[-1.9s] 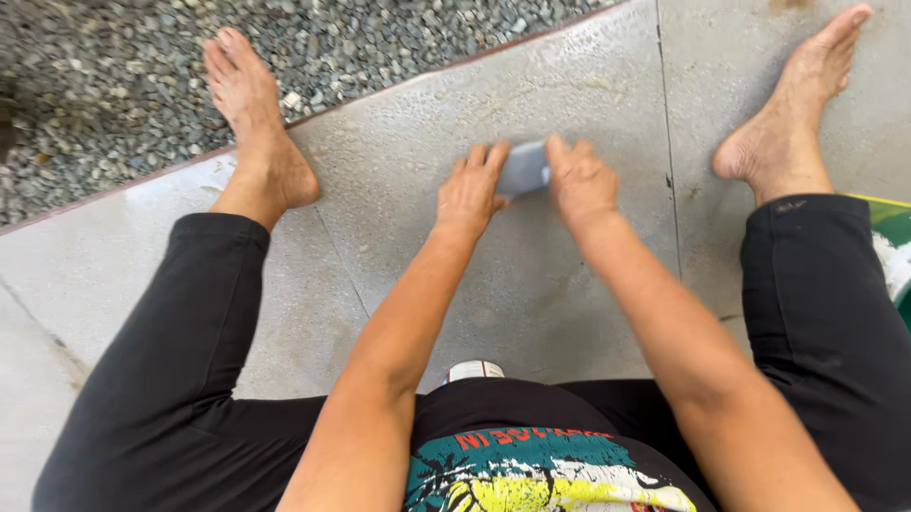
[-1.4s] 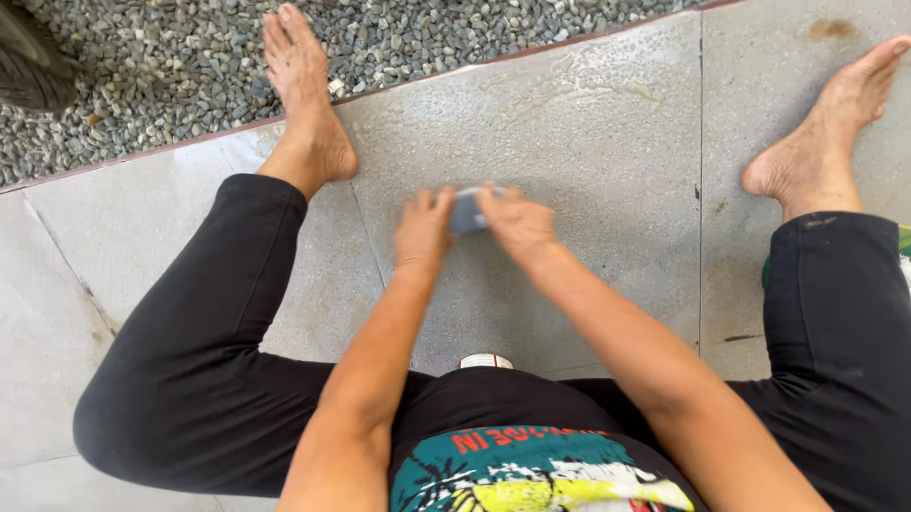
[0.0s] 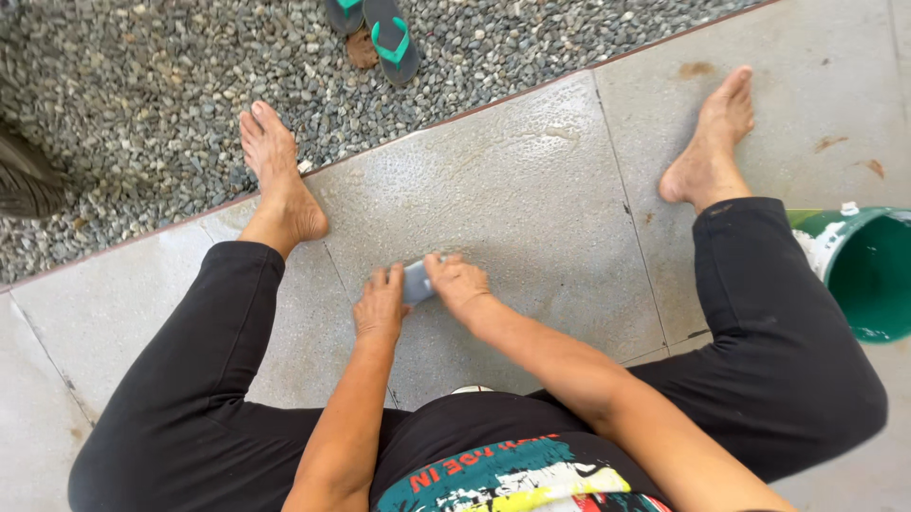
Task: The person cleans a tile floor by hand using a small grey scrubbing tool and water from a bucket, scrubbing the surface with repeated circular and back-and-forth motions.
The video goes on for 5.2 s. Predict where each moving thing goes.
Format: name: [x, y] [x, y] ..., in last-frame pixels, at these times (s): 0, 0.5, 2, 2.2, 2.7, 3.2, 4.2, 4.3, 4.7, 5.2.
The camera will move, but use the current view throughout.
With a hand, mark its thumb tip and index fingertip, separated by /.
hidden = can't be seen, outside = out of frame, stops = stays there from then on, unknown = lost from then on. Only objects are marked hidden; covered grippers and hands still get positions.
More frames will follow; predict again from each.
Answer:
small grey scrubbing brush: [417, 280] [435, 283] [430, 270] [484, 245] [376, 310] [495, 266] [406, 264] [383, 259] [465, 224] [388, 247]
left hand: [413, 317]/[401, 271] [424, 319]/[412, 280] [423, 310]/[412, 263] [457, 273]/[466, 232] [345, 314]/[355, 305] [468, 287]/[483, 257] [383, 266]/[394, 245] [358, 270]/[368, 243] [449, 228]/[455, 203] [387, 282]/[371, 234]
right hand: [447, 276]/[432, 261] outside [440, 297]/[420, 250] [496, 268]/[497, 255] [383, 328]/[385, 324] [517, 272]/[514, 266] [422, 278]/[419, 273] [400, 269]/[396, 264] [475, 212]/[492, 234] [398, 242]/[403, 240]

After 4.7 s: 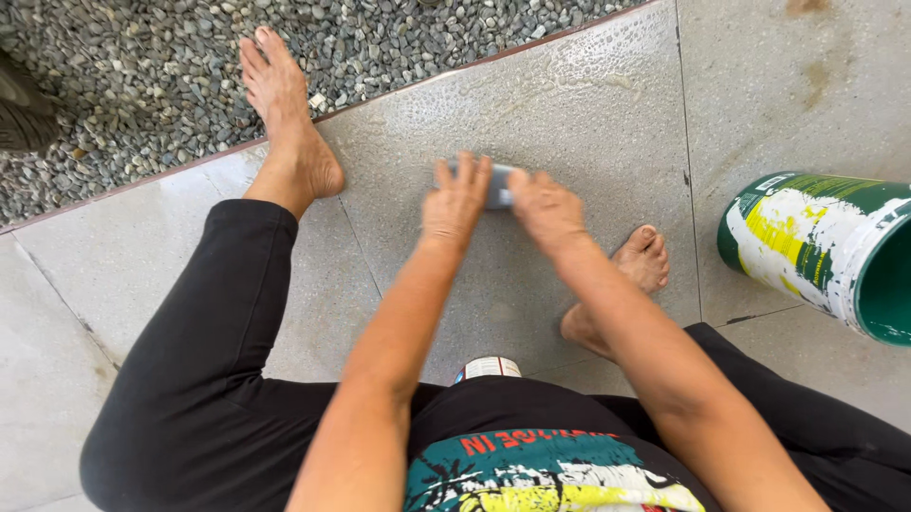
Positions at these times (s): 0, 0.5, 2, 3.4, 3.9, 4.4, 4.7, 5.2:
small grey scrubbing brush: [495, 186] [406, 207] [456, 235] [550, 116] [483, 195] [473, 224] [495, 201] [500, 214]
left hand: [476, 190]/[486, 161] [403, 245]/[387, 191] [446, 271]/[443, 225] [523, 153]/[541, 87] [468, 235]/[471, 181] [463, 262]/[461, 210] [479, 240]/[481, 187] [488, 252]/[488, 201]
right hand: [508, 174]/[524, 199] [417, 203]/[423, 201] [476, 239]/[470, 231] [567, 140]/[580, 117] [498, 176]/[508, 211] [494, 232]/[495, 218] [519, 203]/[524, 208] [526, 218]/[529, 217]

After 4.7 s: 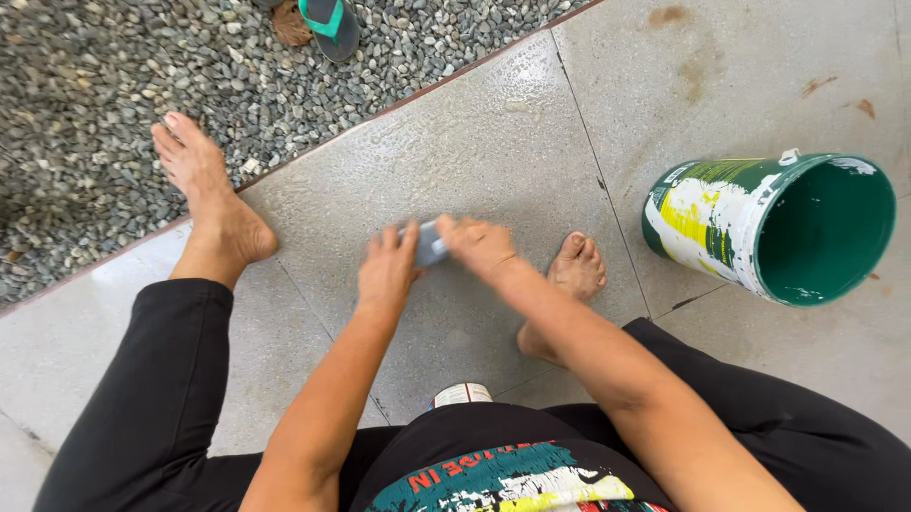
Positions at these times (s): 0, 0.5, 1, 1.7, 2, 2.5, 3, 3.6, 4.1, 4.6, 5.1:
small grey scrubbing brush: [428, 243] [435, 255] [494, 227] [417, 281] [484, 252] [404, 277] [397, 214] [485, 146] [403, 128] [468, 141] [521, 112]
left hand: [421, 282]/[413, 232] [432, 292]/[422, 244] [482, 264]/[484, 212] [393, 285]/[401, 264] [462, 256]/[467, 235] [389, 308]/[385, 267] [387, 252]/[380, 200] [470, 184]/[470, 124] [411, 165]/[386, 112] [464, 187]/[451, 129] [508, 158]/[507, 96]
right hand: [450, 241]/[456, 245] [458, 254]/[462, 252] [518, 246]/[521, 227] [434, 291]/[432, 284] [507, 266]/[506, 248] [426, 284]/[423, 281] [422, 212]/[423, 213] [507, 156]/[511, 136] [430, 113]/[422, 108] [495, 128]/[500, 132] [547, 103]/[553, 104]

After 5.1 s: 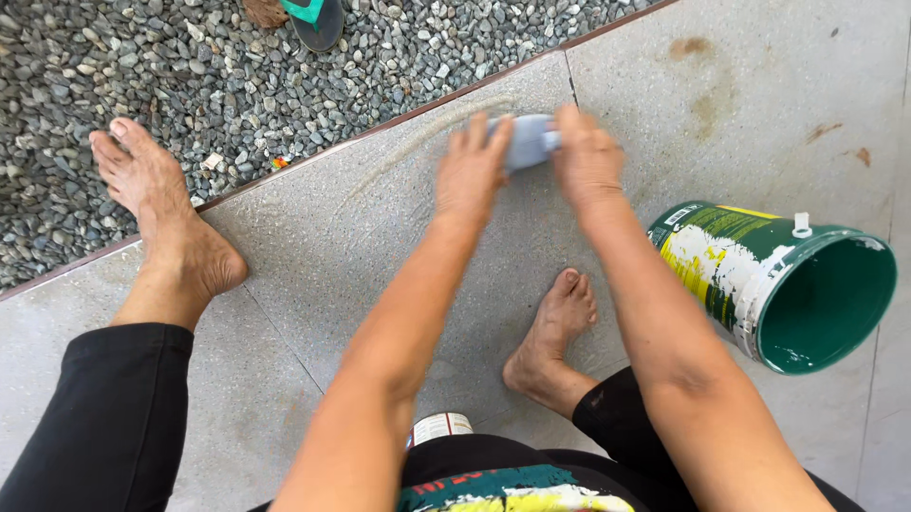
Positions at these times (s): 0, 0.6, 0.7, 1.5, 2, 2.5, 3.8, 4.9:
small grey scrubbing brush: [525, 142] [409, 256] [444, 237] [332, 183] [525, 112] [394, 256] [362, 334] [385, 316]
left hand: [506, 190]/[512, 125] [406, 301]/[392, 253] [429, 277]/[426, 229] [344, 231]/[306, 177] [509, 161]/[510, 89] [395, 295]/[378, 246] [356, 370]/[327, 313] [376, 353]/[373, 300]
right hand: [554, 134]/[562, 136] [440, 247]/[445, 252] [473, 237]/[477, 237] [357, 153]/[354, 152] [559, 88]/[560, 91] [415, 243]/[420, 246] [403, 344]/[406, 328] [402, 343]/[408, 325]

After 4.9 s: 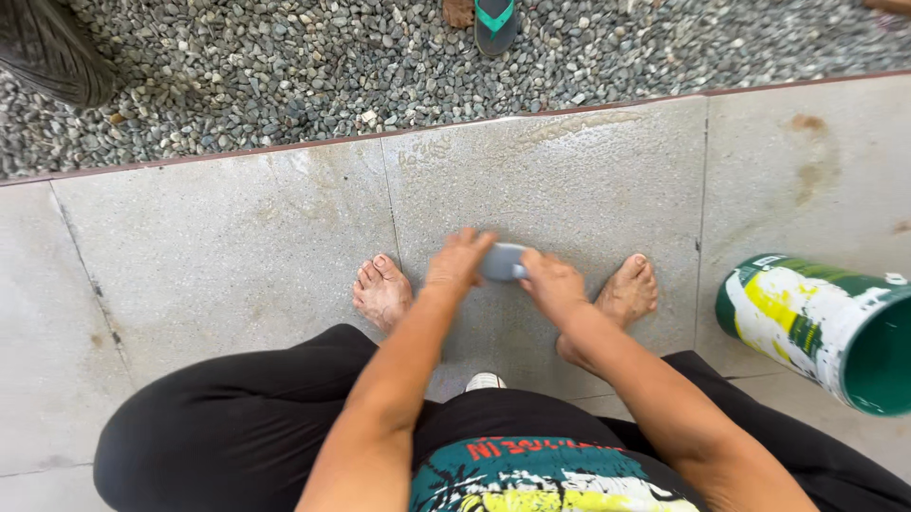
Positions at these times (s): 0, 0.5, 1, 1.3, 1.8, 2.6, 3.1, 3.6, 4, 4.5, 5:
small grey scrubbing brush: [504, 262] [515, 154] [417, 141] [466, 118] [470, 173] [482, 246] [564, 281] [465, 265] [544, 270] [443, 197] [515, 187]
left hand: [481, 295]/[496, 247] [494, 184]/[509, 126] [409, 181]/[408, 119] [462, 156]/[461, 94] [461, 211]/[460, 158] [468, 282]/[473, 232] [539, 311]/[555, 262] [452, 297]/[451, 252] [522, 298]/[538, 252] [432, 232]/[430, 182] [496, 223]/[503, 170]
right hand: [515, 286]/[526, 271] [526, 183]/[534, 166] [450, 148]/[452, 131] [493, 132]/[489, 92] [499, 177]/[499, 163] [505, 270]/[509, 248] [586, 296]/[600, 260] [484, 274]/[476, 254] [561, 299]/[566, 281] [460, 207]/[463, 189] [532, 213]/[543, 196]

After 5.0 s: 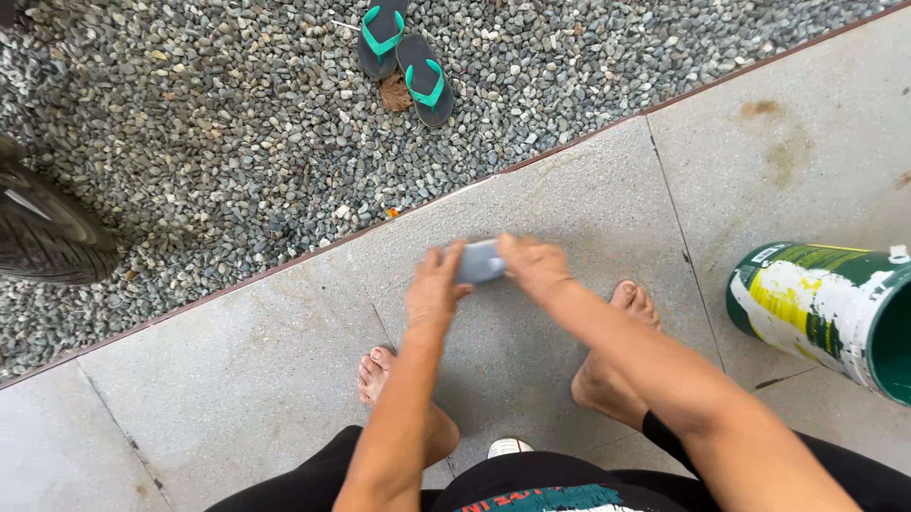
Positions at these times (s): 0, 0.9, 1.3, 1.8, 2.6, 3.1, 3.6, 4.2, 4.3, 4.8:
small grey scrubbing brush: [480, 262] [462, 278] [442, 318] [454, 339] [426, 288] [508, 266] [390, 274] [498, 222] [455, 252] [492, 257]
left hand: [471, 300]/[463, 250] [463, 318]/[448, 268] [440, 351]/[425, 303] [447, 379]/[439, 340] [420, 329]/[414, 280] [489, 306]/[494, 256] [401, 310]/[371, 264] [492, 265]/[486, 209] [454, 293]/[440, 242] [474, 297]/[481, 242]
right hand: [504, 280]/[508, 264] [480, 274]/[486, 273] [463, 323]/[458, 317] [480, 348]/[473, 327] [456, 301]/[446, 286] [539, 288]/[529, 271] [407, 262]/[395, 250] [522, 228]/[522, 216] [471, 243]/[480, 250] [516, 276]/[515, 264]

